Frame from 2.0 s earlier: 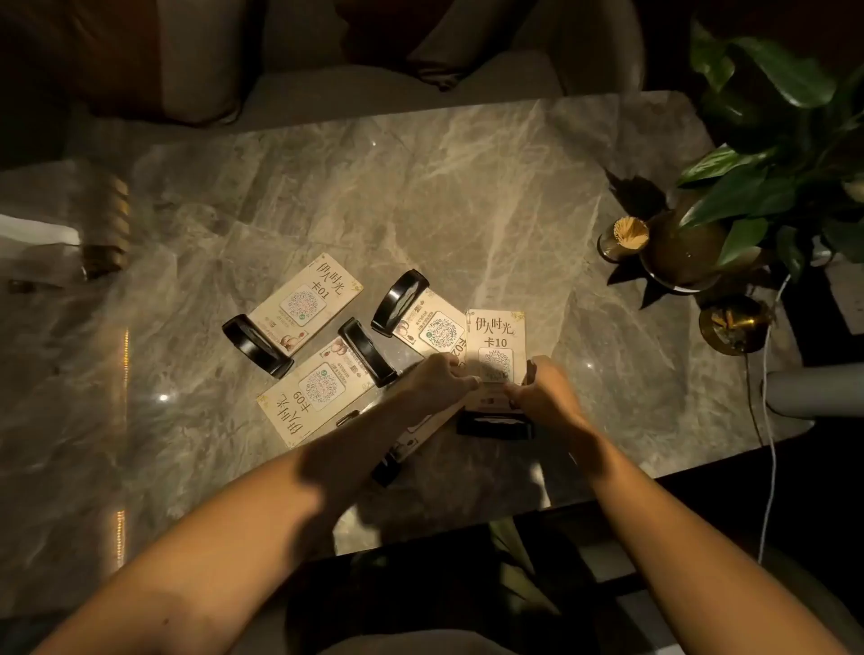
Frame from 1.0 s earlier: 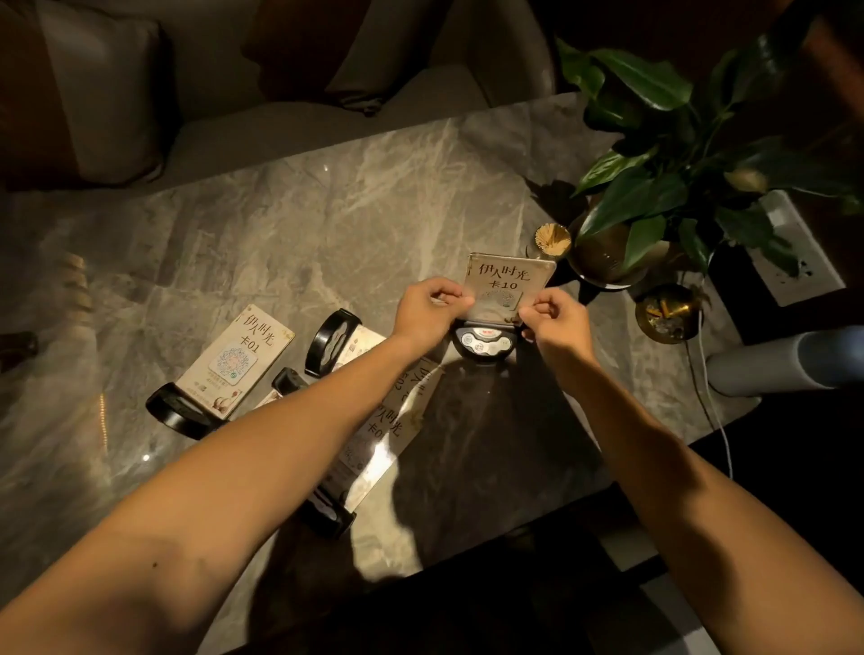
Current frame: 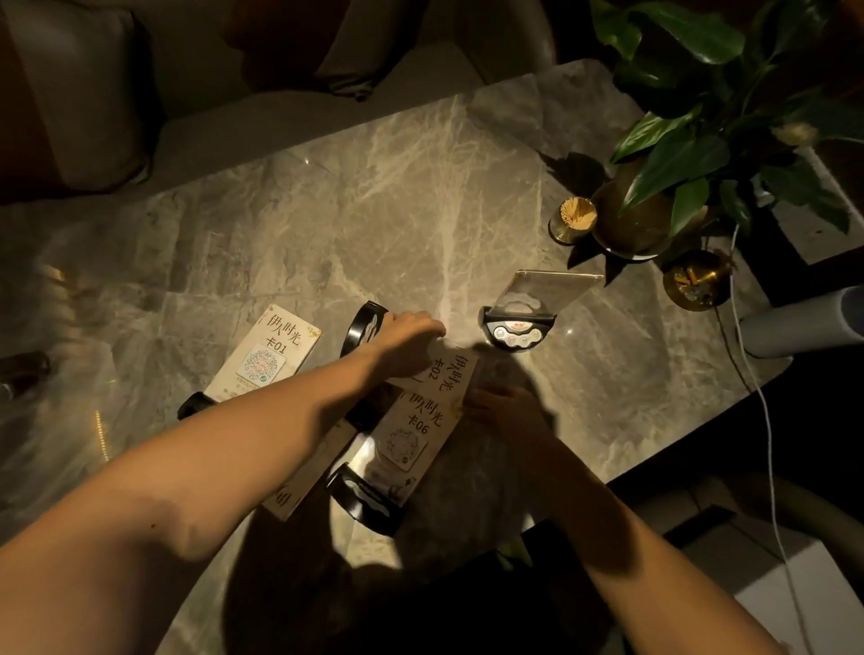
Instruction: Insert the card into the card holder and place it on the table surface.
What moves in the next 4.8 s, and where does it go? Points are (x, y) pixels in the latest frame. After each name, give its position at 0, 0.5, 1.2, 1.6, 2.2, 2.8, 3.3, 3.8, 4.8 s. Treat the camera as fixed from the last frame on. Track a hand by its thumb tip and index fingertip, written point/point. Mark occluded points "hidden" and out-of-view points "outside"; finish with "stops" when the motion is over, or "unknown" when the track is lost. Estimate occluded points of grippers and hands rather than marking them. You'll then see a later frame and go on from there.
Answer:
card holder with black base, number 02: (409, 354) (410, 340) (409, 288) (417, 300) stops
card holder with black base, number 06: (401, 448) (401, 448) (401, 448) (401, 448) (411, 439) (423, 431) (476, 374) (492, 373) (502, 374)
card holder with black base, number 09: (313, 466) (313, 466) (313, 466) (313, 466) (313, 466) (313, 466) (313, 466) (313, 466) (267, 483)
left hand: (425, 348)/(441, 339) (416, 314)/(425, 311) (381, 285)/(383, 277) (388, 312)/(380, 300) (403, 422)/(390, 405) (402, 416)/(402, 419) (451, 372)/(448, 374) (472, 373)/(472, 370) (274, 498)/(242, 454)
right hand: (469, 398)/(467, 396) (451, 375)/(449, 379) (445, 287)/(447, 285) (449, 324)/(454, 308) (435, 456)/(441, 463) (438, 453)/(435, 448) (514, 382)/(505, 370) (534, 380)/(525, 374) (274, 482)/(256, 461)

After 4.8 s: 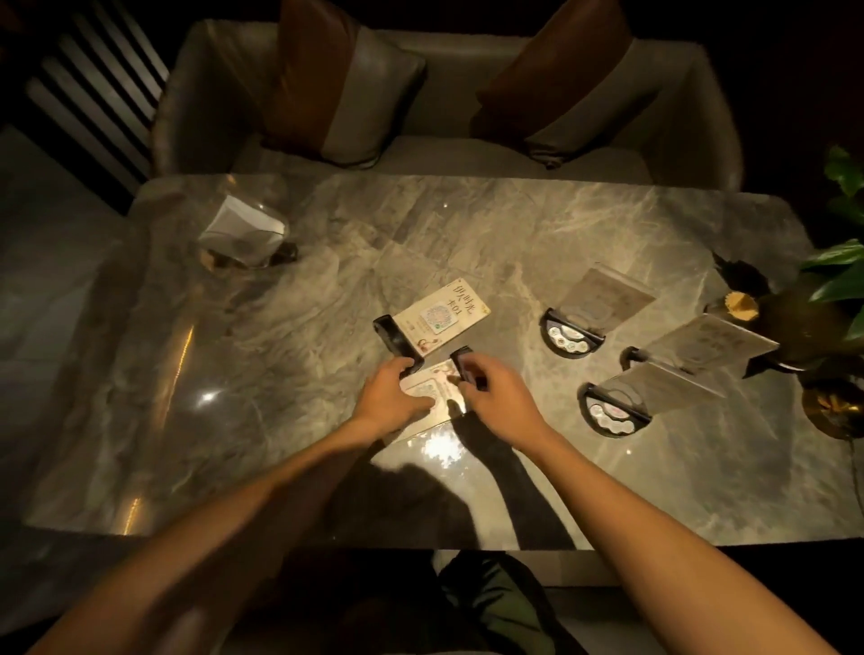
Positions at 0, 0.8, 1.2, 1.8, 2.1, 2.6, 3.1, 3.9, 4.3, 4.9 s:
card holder with black base, number 09: (432, 393) (431, 416) (444, 430) (493, 363) (516, 351) (536, 352) (538, 358) (543, 363) stops
card holder with black base, number 01: (432, 320) (432, 320) (432, 320) (432, 320) (432, 320) (432, 320) (432, 320) (440, 319) (453, 294) (452, 297)
left hand: (433, 407)/(415, 367) (398, 423)/(395, 399) (418, 459)/(410, 422) (462, 355)/(459, 339) (497, 329)/(497, 325) (524, 326)/(528, 321) (497, 314)/(497, 310) (421, 311)/(422, 302) (436, 284)/(438, 280) (435, 286)/(435, 281)
right hand: (460, 385)/(452, 365) (446, 405)/(436, 385) (453, 431)/(450, 401) (515, 362)/(514, 360) (540, 358)/(539, 355) (562, 360)/(557, 349) (546, 382)/(560, 374) (439, 333)/(436, 337) (466, 301)/(472, 298) (473, 291)/(473, 286)

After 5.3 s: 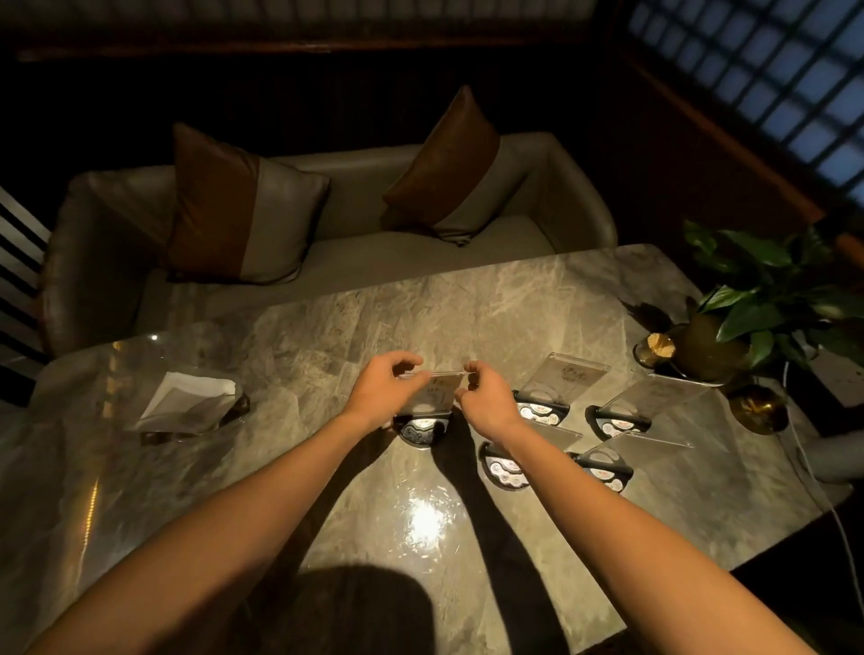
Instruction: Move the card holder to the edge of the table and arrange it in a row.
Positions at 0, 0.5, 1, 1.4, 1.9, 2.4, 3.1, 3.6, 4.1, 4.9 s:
card holder with black base, number 10: (640, 404) (640, 404) (640, 404) (646, 409) (640, 404) (640, 403) (677, 203) (678, 213) (660, 230) (660, 227)
card holder with black base, number 02: (555, 386) (555, 386) (555, 386) (566, 399) (585, 392) (586, 388) (590, 250) (609, 239) stops
left hand: (433, 370)/(428, 360) (600, 343)/(579, 308) (644, 383)/(636, 343) (585, 376)/(588, 366) (602, 370)/(604, 362) (606, 362)/(611, 357) (625, 214)/(620, 204) (638, 204)/(630, 199) (637, 204)/(630, 199) (642, 203)/(639, 198)
right hand: (464, 388)/(467, 365) (618, 344)/(624, 308) (688, 394)/(676, 363) (683, 396)/(673, 389) (675, 387)/(666, 384) (675, 381)/(662, 379) (716, 172)/(702, 168) (704, 187)/(693, 186) (682, 205)/(673, 207) (681, 203)/(672, 203)

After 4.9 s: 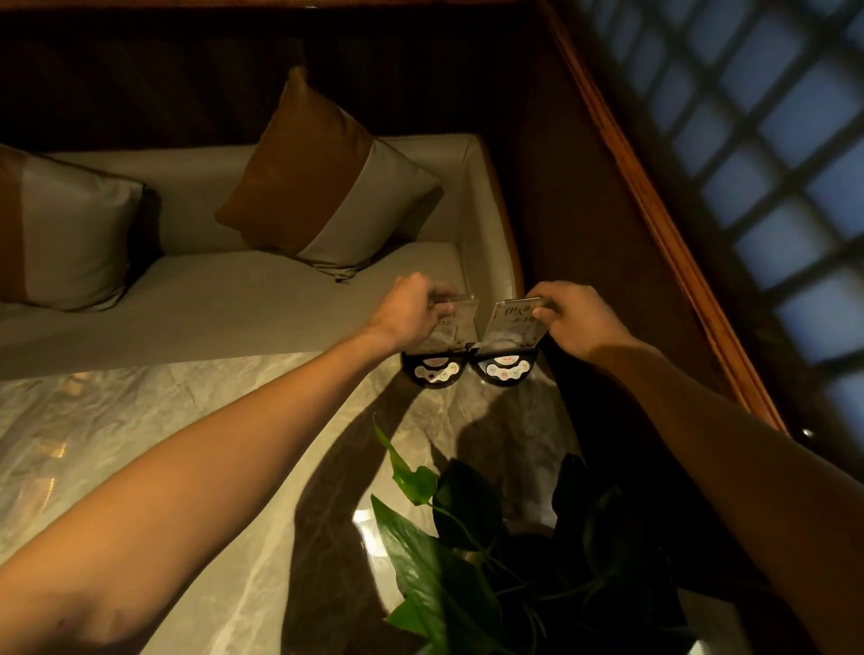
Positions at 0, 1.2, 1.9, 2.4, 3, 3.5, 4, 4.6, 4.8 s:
card holder with black base, number 10: (510, 339) (509, 337) (531, 324) stops
card holder with black base, number 02: (441, 340) (431, 349) (420, 350) stops
card holder with black base, number 06: outside outside outside outside outside (275, 536) (320, 376) (335, 362) (331, 361)
card holder with black base, number 09: outside outside outside outside outside (145, 565) (223, 409) (249, 375) (250, 373)
left hand: (450, 309)/(457, 295) (404, 327)/(405, 294) outside/(73, 543) outside outside (95, 548)/(118, 535) (199, 381)/(209, 360) (235, 347)/(249, 331) (241, 342)/(255, 328)
right hand: (538, 309)/(526, 306) (532, 329)/(533, 285) (139, 559)/(172, 442) outside outside (228, 518)/(242, 547) (319, 354)/(315, 351) (334, 331)/(322, 328) (336, 330)/(321, 331)

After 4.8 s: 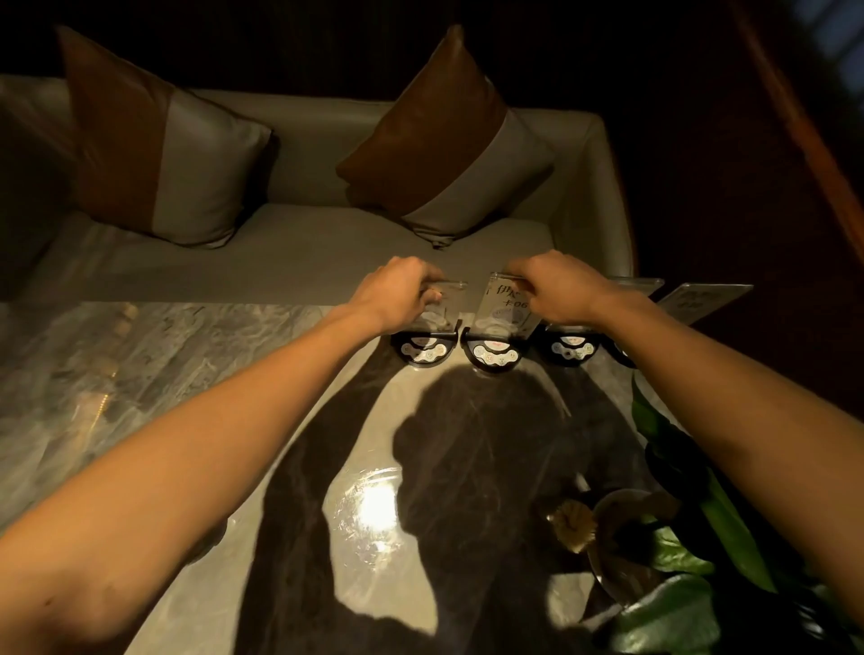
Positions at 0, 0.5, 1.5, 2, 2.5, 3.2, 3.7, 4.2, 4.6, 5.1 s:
card holder with black base, number 01: (209, 543) (209, 543) (209, 543) (209, 543) (180, 506) (279, 391) (325, 333) (334, 328) (316, 331) (310, 322)
left hand: (437, 293)/(443, 281) (437, 289)/(442, 271) (217, 344)/(209, 290) (17, 500)/(24, 434) (59, 549)/(52, 529) (193, 385)/(188, 388) (262, 312)/(258, 316) (282, 323)/(275, 289) (256, 316)/(257, 282) (386, 305)/(382, 245)
right hand: (528, 292)/(510, 291) (518, 302)/(503, 290) (316, 320)/(341, 232) (104, 532)/(160, 408) (122, 560)/(118, 537) (262, 380)/(262, 384) (325, 313)/(323, 315) (326, 331)/(337, 300) (352, 351)/(368, 314) (521, 321)/(531, 263)

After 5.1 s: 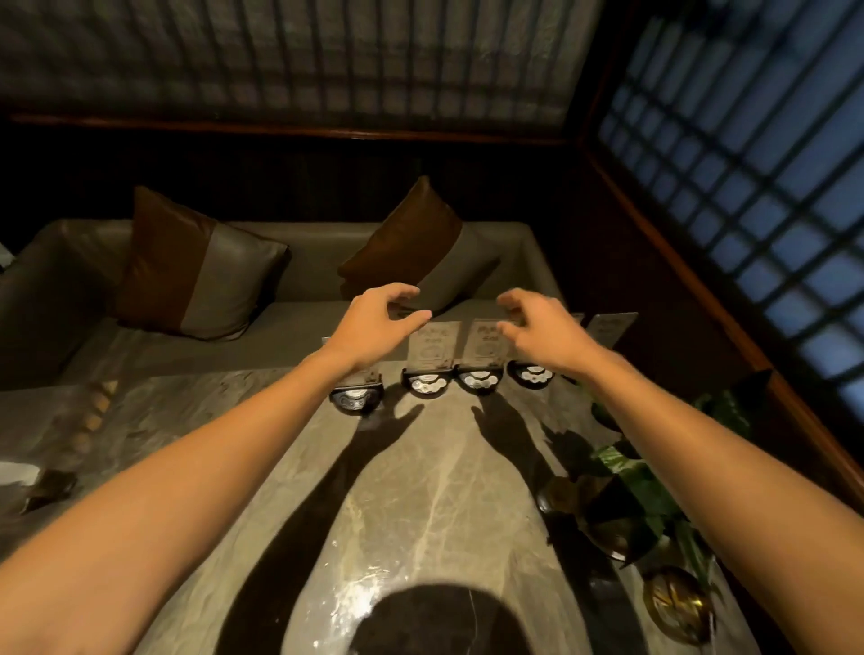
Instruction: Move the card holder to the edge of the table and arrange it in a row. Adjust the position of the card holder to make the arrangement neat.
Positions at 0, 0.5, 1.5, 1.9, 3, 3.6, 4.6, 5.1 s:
card holder with black base, number 02: (539, 362) (539, 362) (550, 347) (553, 347) (555, 348) (547, 354) stops
card holder with black base, number 06: (483, 355) (483, 355) (483, 355) (483, 355) (483, 355) (483, 355) (496, 348) (500, 349)
left hand: (435, 313)/(426, 287) (571, 306)/(555, 273) (564, 321)/(568, 318) (569, 319)/(570, 313) (573, 322)/(574, 315) (561, 316)/(553, 299) (487, 319)/(487, 319) (488, 320)/(488, 321)
right hand: (503, 322)/(503, 294) (624, 303)/(628, 269) (622, 332)/(614, 321) (628, 329)/(616, 322) (624, 325)/(616, 322) (612, 311)/(610, 292) (521, 321)/(514, 321) (524, 322)/(516, 322)

